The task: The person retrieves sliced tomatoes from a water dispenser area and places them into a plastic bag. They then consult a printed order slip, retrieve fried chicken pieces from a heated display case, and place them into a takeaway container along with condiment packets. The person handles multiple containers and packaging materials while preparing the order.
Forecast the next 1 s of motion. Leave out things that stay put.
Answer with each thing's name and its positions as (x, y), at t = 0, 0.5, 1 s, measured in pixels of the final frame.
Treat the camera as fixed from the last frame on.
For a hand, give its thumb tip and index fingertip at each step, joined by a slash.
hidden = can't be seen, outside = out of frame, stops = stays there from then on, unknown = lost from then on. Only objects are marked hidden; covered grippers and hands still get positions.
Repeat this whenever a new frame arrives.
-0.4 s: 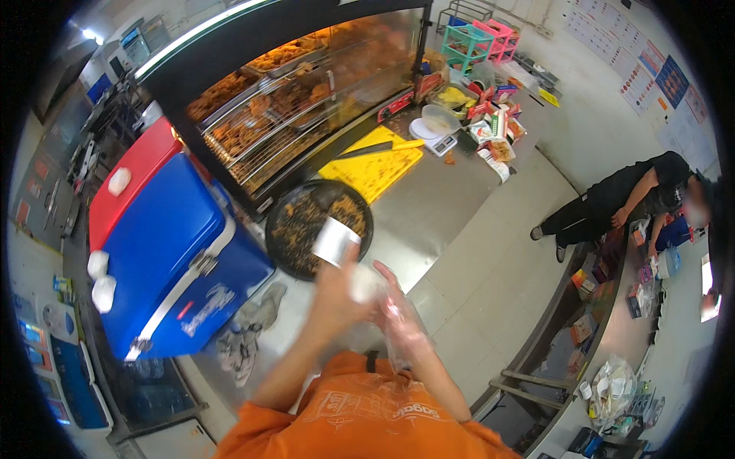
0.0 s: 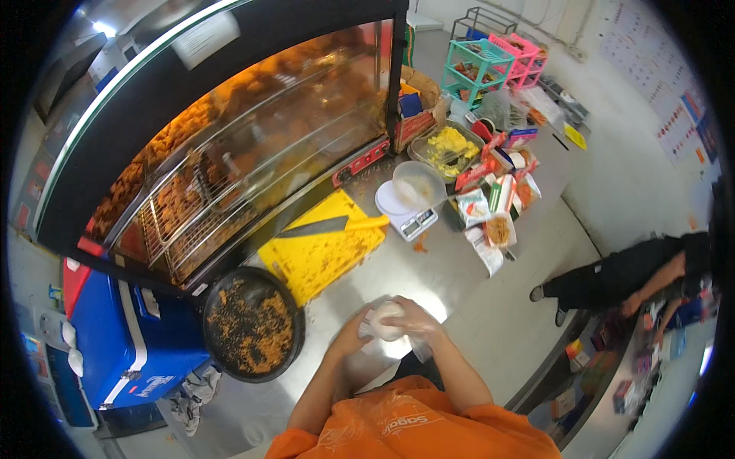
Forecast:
white wrapped rice ball: (388, 319) (385, 303) (385, 303)
white paper order slip: (367, 326) (358, 347) hidden
left hand: (371, 336)/(367, 306) (366, 355)/(336, 344) (372, 296)/(357, 282)
right hand: (383, 324)/(385, 307) (412, 119)/(416, 121) (419, 112)/(418, 111)

